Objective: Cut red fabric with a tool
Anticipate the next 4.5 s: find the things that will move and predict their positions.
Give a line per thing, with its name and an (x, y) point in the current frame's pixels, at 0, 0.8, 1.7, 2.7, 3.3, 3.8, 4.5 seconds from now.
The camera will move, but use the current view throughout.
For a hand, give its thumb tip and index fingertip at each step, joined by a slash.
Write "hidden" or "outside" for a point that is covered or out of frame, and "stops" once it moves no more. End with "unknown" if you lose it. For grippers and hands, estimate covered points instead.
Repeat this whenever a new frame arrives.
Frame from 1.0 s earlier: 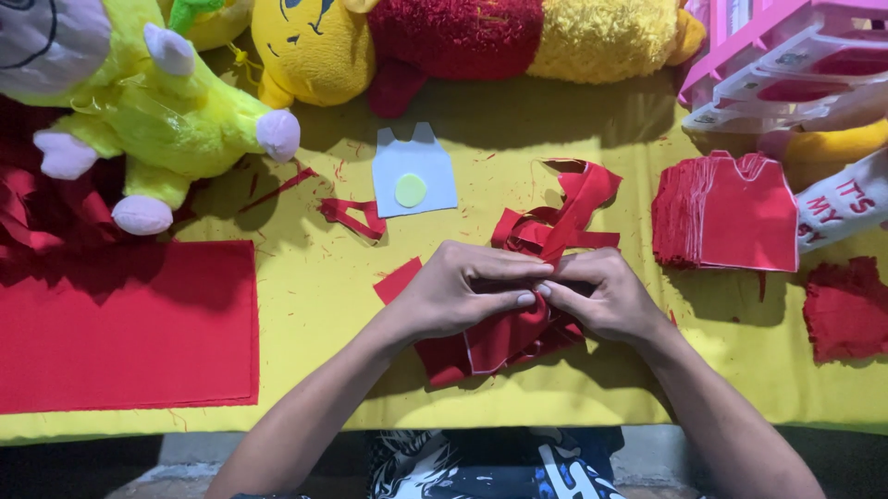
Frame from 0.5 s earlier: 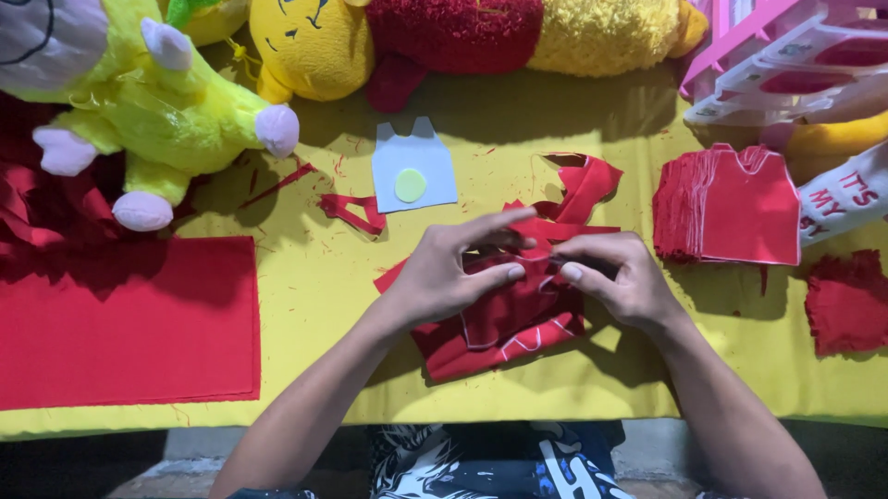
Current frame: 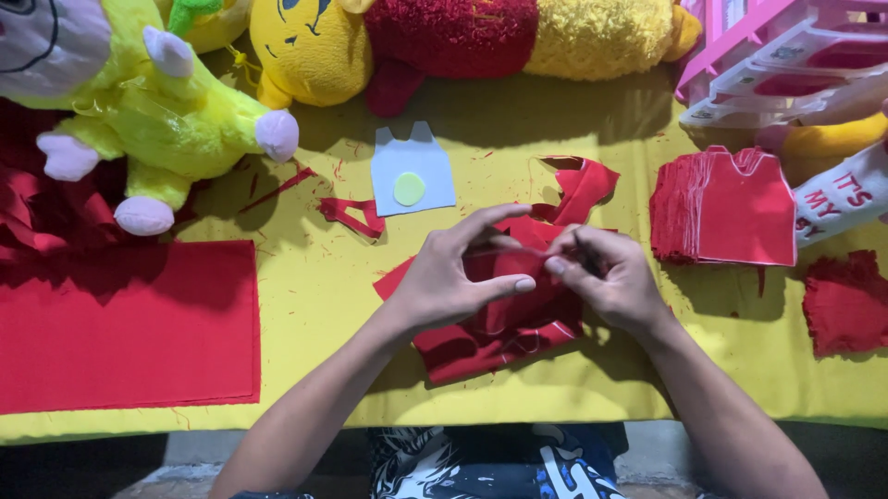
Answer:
small dark thread snips: (574, 251) (563, 279) (548, 266) stops
left hand: (533, 286)/(533, 205) (512, 264)/(512, 264) (513, 266)/(525, 254) stops
right hand: (551, 266)/(549, 263) (536, 279)/(536, 277) (538, 268)/(522, 256) stops

